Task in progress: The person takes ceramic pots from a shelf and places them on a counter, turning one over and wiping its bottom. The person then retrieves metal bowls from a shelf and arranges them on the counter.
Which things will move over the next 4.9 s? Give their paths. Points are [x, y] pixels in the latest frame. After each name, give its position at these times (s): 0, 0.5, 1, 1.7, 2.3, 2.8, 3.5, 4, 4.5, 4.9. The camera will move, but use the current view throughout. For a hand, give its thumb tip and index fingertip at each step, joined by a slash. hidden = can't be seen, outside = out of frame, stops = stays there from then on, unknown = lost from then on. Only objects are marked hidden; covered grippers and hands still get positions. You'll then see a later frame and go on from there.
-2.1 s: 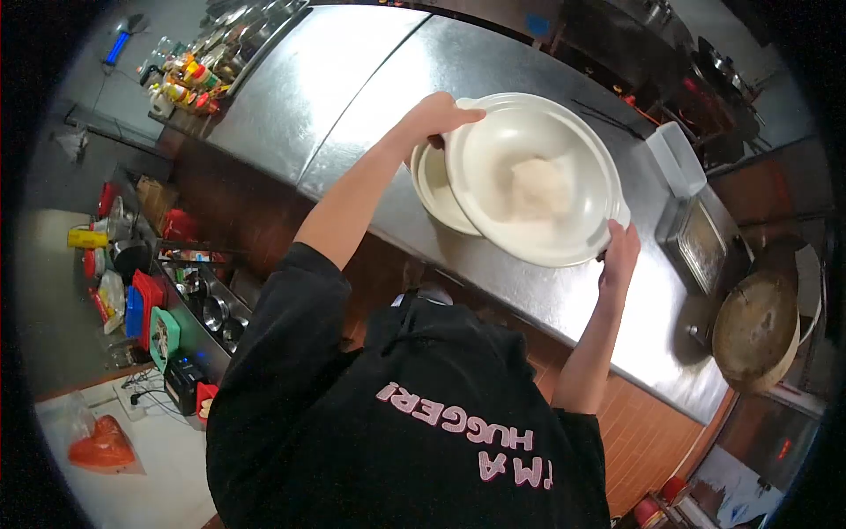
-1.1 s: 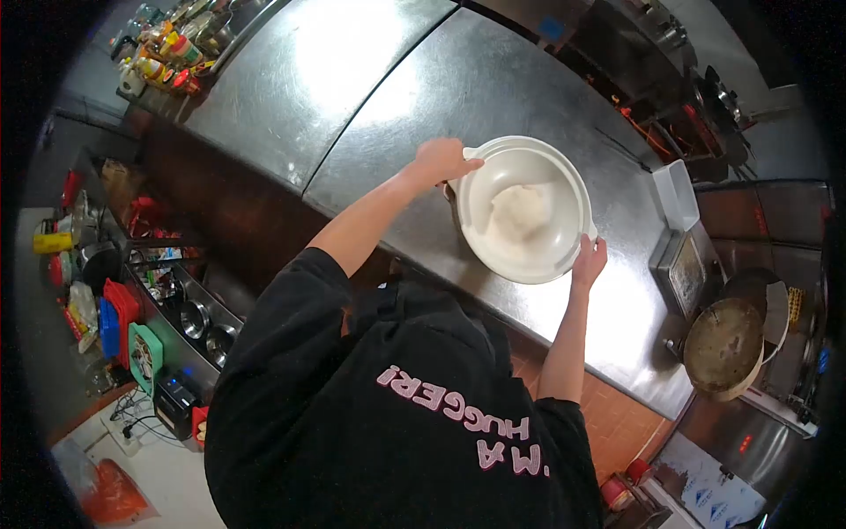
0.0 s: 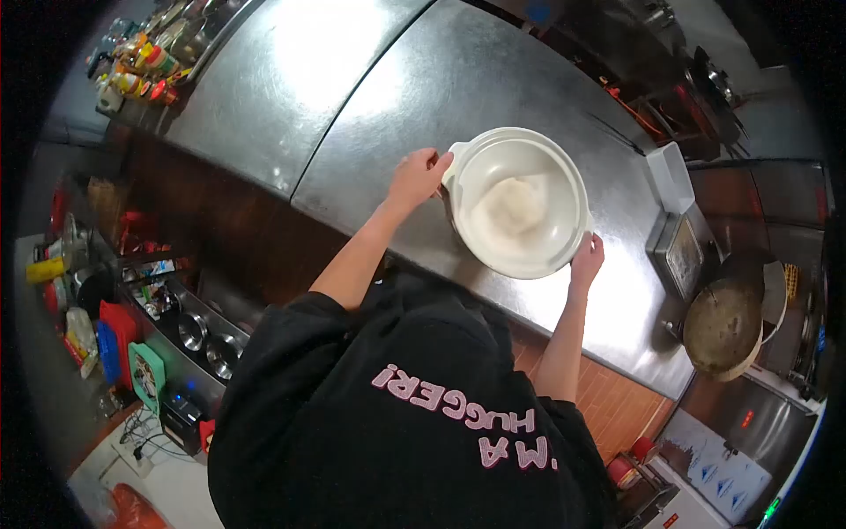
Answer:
white ceramic pot with white handles: [517, 202] [577, 239] [602, 338] [603, 294] stops
cream ceramic pot with brown handles: [484, 194] [484, 194] [484, 194] [484, 194] [484, 194] [484, 194] [503, 203] stops
left hand: [449, 160]/[439, 173] [527, 189]/[501, 191] [581, 307]/[567, 300] [571, 272]/[561, 265] [537, 310]/[526, 320] [402, 152]/[400, 163] [456, 151]/[457, 154] [455, 152]/[450, 153] [451, 151]/[447, 153] [445, 155]/[448, 157]
right hand: [586, 233]/[584, 235] [629, 273]/[631, 271] [624, 365]/[625, 362] [630, 314]/[629, 312] [633, 337]/[625, 339] [581, 249]/[570, 242] [577, 226]/[569, 213] [577, 224]/[574, 212] [576, 224]/[573, 211] [575, 231]/[572, 218]

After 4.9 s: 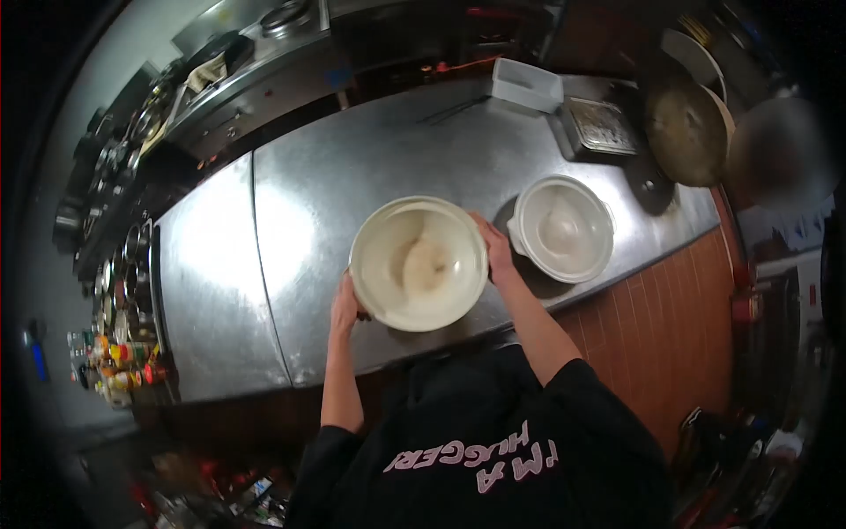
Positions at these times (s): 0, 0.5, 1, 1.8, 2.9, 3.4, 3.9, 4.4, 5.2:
cream ceramic pot with brown handles: [419, 263] [460, 276] [575, 234] [572, 225] [570, 225] [563, 228] [577, 224] [576, 223] [563, 229]
left hand: [346, 275]/[355, 270] [372, 284]/[379, 273] [531, 226]/[512, 230] [535, 225]/[514, 236] [511, 223]/[497, 246] [498, 232]/[501, 233] [510, 228]/[504, 215] [511, 222]/[514, 210] [494, 222]/[498, 229]
right hand: [482, 226]/[472, 217] [529, 238]/[521, 227] [624, 223]/[617, 208] [617, 214]/[610, 198] [626, 198]/[618, 197] [612, 209]/[599, 206] [625, 203]/[613, 192] [621, 210]/[614, 193] [616, 204]/[603, 199]

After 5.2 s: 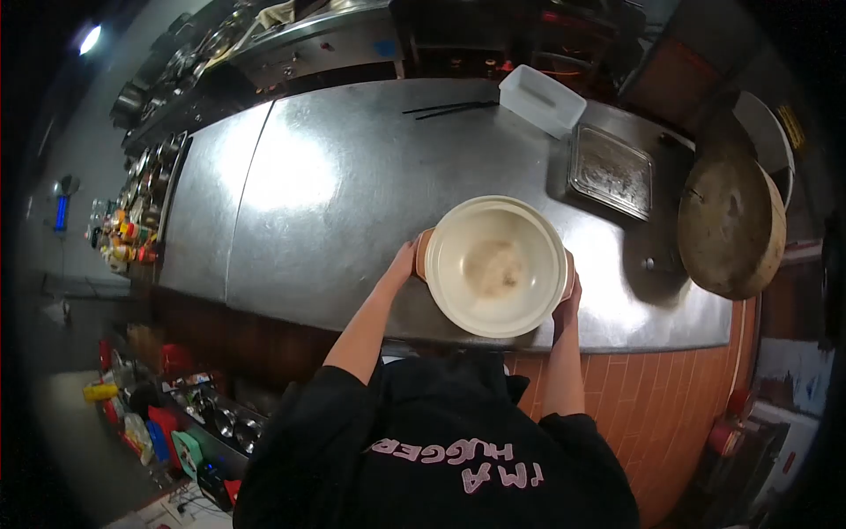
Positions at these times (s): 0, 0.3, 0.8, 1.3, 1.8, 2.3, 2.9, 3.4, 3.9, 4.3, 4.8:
white ceramic pot with white handles: hidden hidden hidden hidden hidden hidden hidden [380, 350] [376, 314] [366, 289] [360, 289]
cream ceramic pot with brown handles: [496, 267] [495, 270] [417, 333] [302, 385] [315, 398] [344, 368] [365, 351] [375, 334] [364, 305] [354, 287] [347, 285]
left hand: [420, 233]/[431, 241] [417, 232]/[440, 240] [354, 312]/[371, 310] [268, 402]/[279, 392] [299, 429]/[306, 420] [327, 393]/[329, 385] [339, 361]/[343, 353] [349, 327]/[358, 321] [337, 298]/[347, 297] [337, 288]/[341, 285] [334, 292]/[345, 294]
right hand: [574, 266]/[565, 253] [579, 271]/[560, 259] [489, 319]/[475, 298] [335, 345]/[332, 335] [323, 353]/[323, 351] [353, 334]/[350, 335] [382, 332]/[377, 327] [399, 326]/[399, 312] [392, 288]/[390, 277] [395, 274]/[390, 265] [393, 271]/[386, 262]

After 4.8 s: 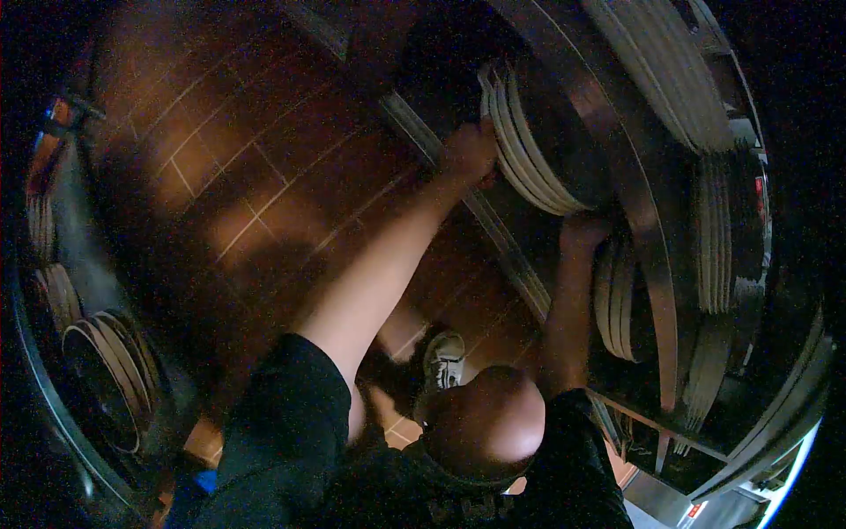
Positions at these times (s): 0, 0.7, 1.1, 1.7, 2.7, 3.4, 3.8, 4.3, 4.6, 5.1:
white ceramic pot with white handles: [516, 165] [502, 131] [505, 144] [505, 158] hidden hidden hidden hidden hidden hidden
cream ceramic pot with brown handles: [545, 139] [529, 117] [525, 129] [516, 145] [516, 145] hidden hidden hidden hidden hidden
left hand: [491, 118]/[483, 143] [456, 111]/[458, 129] [410, 108]/[408, 123] [394, 122]/[395, 130] [322, 231]/[379, 228] unknown
right hand: [614, 207]/[601, 184] [585, 172]/[567, 155] [564, 173]/[542, 158] [495, 193]/[493, 181] [388, 242]/[374, 220] unknown

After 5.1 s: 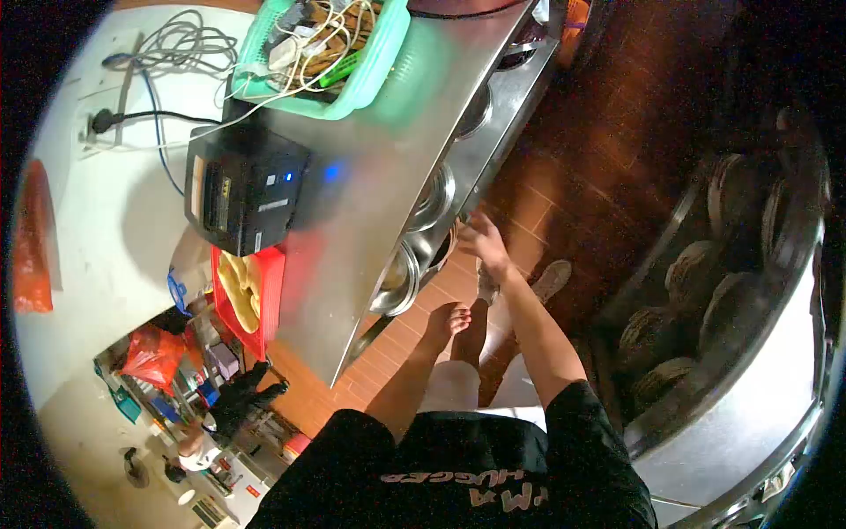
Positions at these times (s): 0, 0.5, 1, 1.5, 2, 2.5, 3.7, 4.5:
smaller stainless steel bowl: [434, 197] [431, 195] [460, 199] [465, 201] [502, 226] [621, 462] outside outside
left hand: [451, 306]/[460, 303] [455, 296]/[463, 294] [413, 239]/[425, 237] [415, 192]/[433, 190] [430, 215]/[452, 215] [580, 390]/[588, 370] [644, 509]/[629, 495] [678, 505]/[688, 466]
right hand: [464, 230]/[467, 214] [443, 201]/[457, 192] [497, 198]/[506, 191] [496, 196]/[509, 183] [541, 232]/[551, 215] [631, 447]/[649, 426] outside [616, 522]/[613, 525]

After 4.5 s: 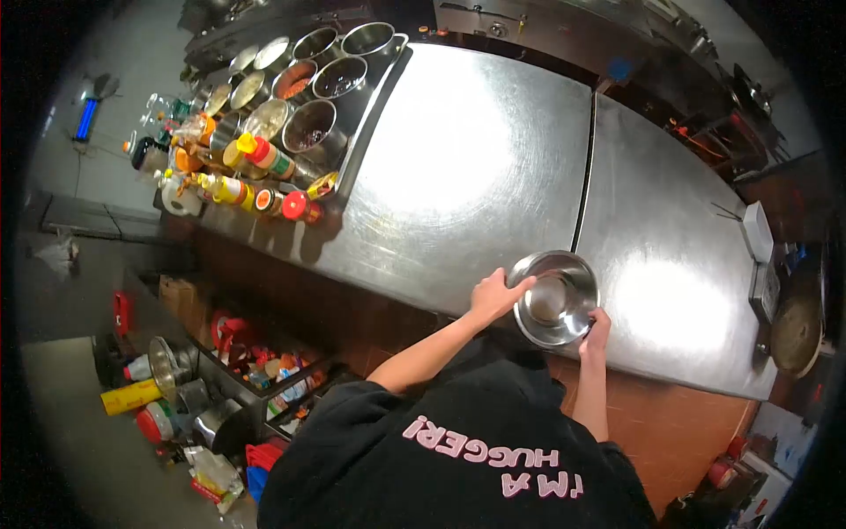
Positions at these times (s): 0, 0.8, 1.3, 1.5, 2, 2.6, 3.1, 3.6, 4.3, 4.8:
smaller stainless steel bowl: [554, 299] [528, 286] [528, 287] [529, 286] [557, 296] [657, 309] [708, 295] [732, 295] stops
larger stainless steel bowl: hidden hidden hidden hidden [508, 279] [521, 285] [510, 283] [500, 282] [523, 290] [592, 317]
left hand: [533, 282]/[503, 285] [495, 274]/[479, 277] [495, 272]/[476, 278] [492, 273]/[478, 278] [518, 270]/[503, 276] [499, 268]/[487, 258] [483, 281]/[482, 279] [472, 265]/[466, 266] [497, 257]/[489, 256] [577, 281]/[558, 284]
right hand: [592, 311]/[593, 316] [559, 309]/[565, 332] [557, 309]/[559, 327] [559, 310]/[560, 326] [582, 329]/[585, 342] [646, 337]/[639, 341] [696, 312]/[689, 312] [651, 292]/[641, 292] [561, 301]/[563, 290] [623, 330]/[619, 327]

